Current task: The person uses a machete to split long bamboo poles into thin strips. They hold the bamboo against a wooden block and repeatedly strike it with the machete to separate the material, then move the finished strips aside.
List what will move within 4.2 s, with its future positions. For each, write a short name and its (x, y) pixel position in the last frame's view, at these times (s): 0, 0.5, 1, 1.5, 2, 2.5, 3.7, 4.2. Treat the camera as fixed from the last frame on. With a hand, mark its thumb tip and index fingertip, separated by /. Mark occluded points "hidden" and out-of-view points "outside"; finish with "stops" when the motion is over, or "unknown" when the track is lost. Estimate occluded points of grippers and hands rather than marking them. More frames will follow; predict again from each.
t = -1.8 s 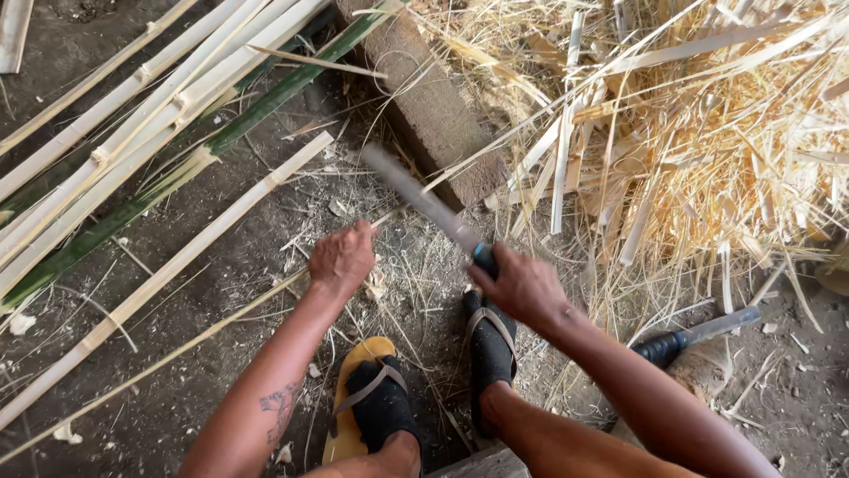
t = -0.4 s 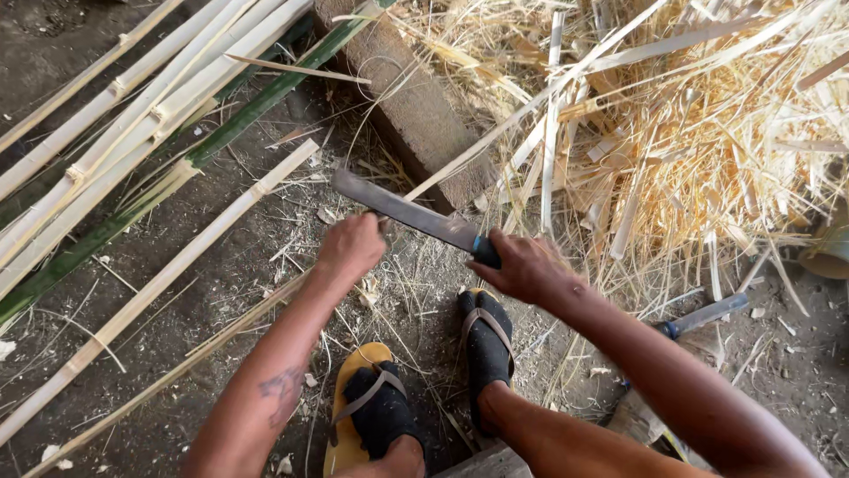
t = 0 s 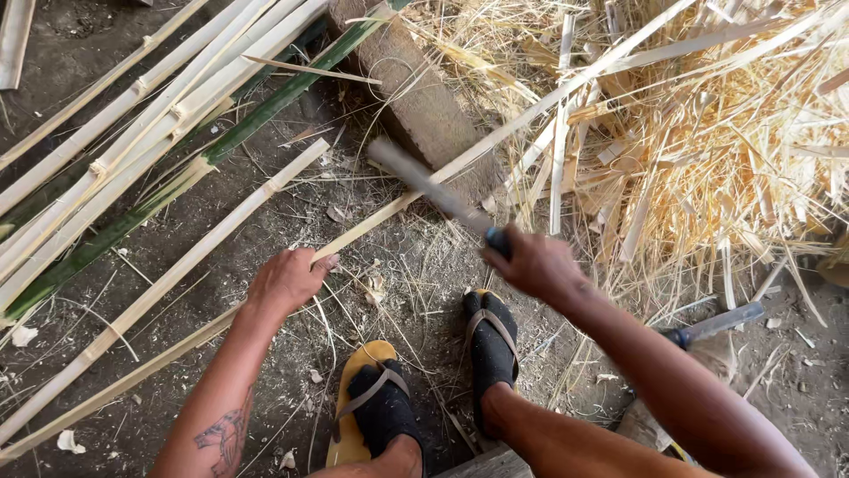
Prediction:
machete with blue-banded handle: (444, 199) (550, 129) (518, 165) (458, 181) (453, 184) (476, 168) (635, 91) (440, 186)
long thin bamboo strip: (379, 216) (398, 204) (396, 214) (409, 210) (381, 217) (381, 221) (351, 225) (388, 210)
left hand: (332, 261)/(313, 281) (370, 248)/(363, 241) (380, 217)/(383, 243) (394, 234)/(386, 249) (332, 266)/(319, 284) (330, 251)/(328, 268) (267, 284)/(252, 300) (365, 237)/(358, 240)
right hand: (487, 253)/(510, 249) (561, 192)/(585, 200) (534, 225)/(557, 224) (483, 251)/(508, 251) (496, 244)/(516, 242) (509, 234)/(528, 238) (627, 156)/(647, 178) (469, 263)/(497, 254)

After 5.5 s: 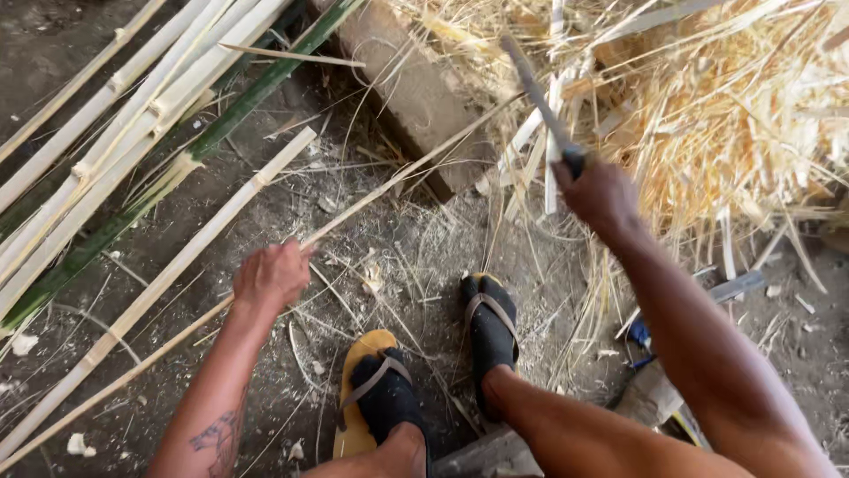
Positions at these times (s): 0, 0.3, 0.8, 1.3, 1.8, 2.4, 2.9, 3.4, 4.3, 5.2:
machete with blue-banded handle: (544, 109) (420, 197) (407, 221) (475, 155) (460, 163) (486, 149) (515, 150) (427, 199) (556, 109) (397, 253)
long thin bamboo strip: (353, 210) (348, 213) (368, 210) (343, 221) (331, 228) (325, 229) (352, 226) (371, 224) (351, 236) (377, 224)
left hand: (306, 256)/(297, 270) (299, 255)/(288, 270) (345, 237)/(335, 260) (300, 261)/(287, 284) (263, 282)/(244, 307) (231, 296)/(223, 308) (397, 200)/(389, 189) (351, 239)/(341, 252) (298, 283)/(293, 294) (342, 256)/(335, 271)
right hand: (555, 182)/(568, 197) (477, 255)/(497, 242) (460, 273)/(482, 264) (505, 218)/(524, 221) (500, 218)/(508, 215) (516, 207)/(537, 214) (532, 215)/(553, 212) (476, 257)/(499, 249) (560, 178)/(586, 192) (459, 284)/(483, 272)

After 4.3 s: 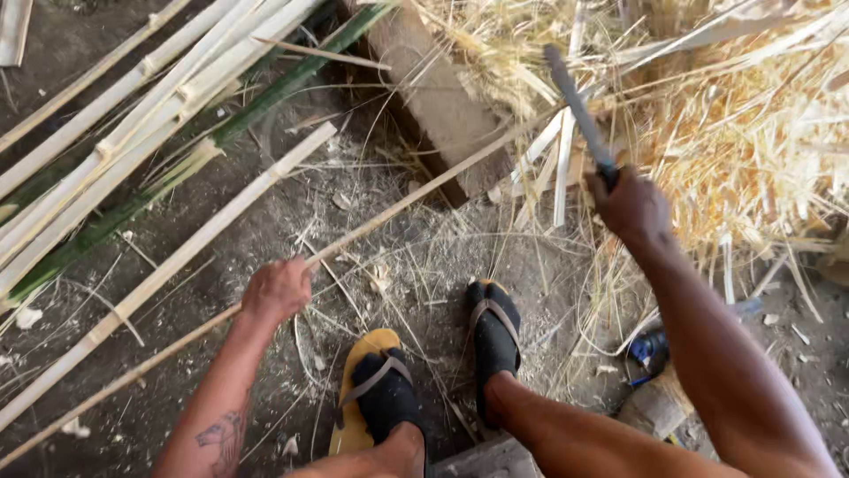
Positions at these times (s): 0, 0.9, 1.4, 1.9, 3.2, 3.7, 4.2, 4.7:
machete with blue-banded handle: (582, 119) (411, 249) (463, 196) (449, 214) (576, 129) (428, 226) (418, 236) (473, 170)
long thin bamboo strip: (365, 228) (391, 219) (362, 229) (389, 225) (380, 234) (390, 226) (373, 228) (356, 217)
left hand: (308, 270)/(302, 281) (354, 247)/(346, 261) (311, 273)/(301, 292) (372, 245)/(361, 255) (325, 273)/(310, 293) (377, 236)/(367, 252) (340, 246)/(331, 258) (290, 259)/(282, 275)
right hand: (581, 188)/(605, 204) (471, 284)/(496, 275) (514, 257)/(533, 251) (483, 278)/(509, 276) (588, 195)/(609, 208) (471, 280)/(496, 274) (473, 282)/(498, 277) (518, 234)/(537, 234)

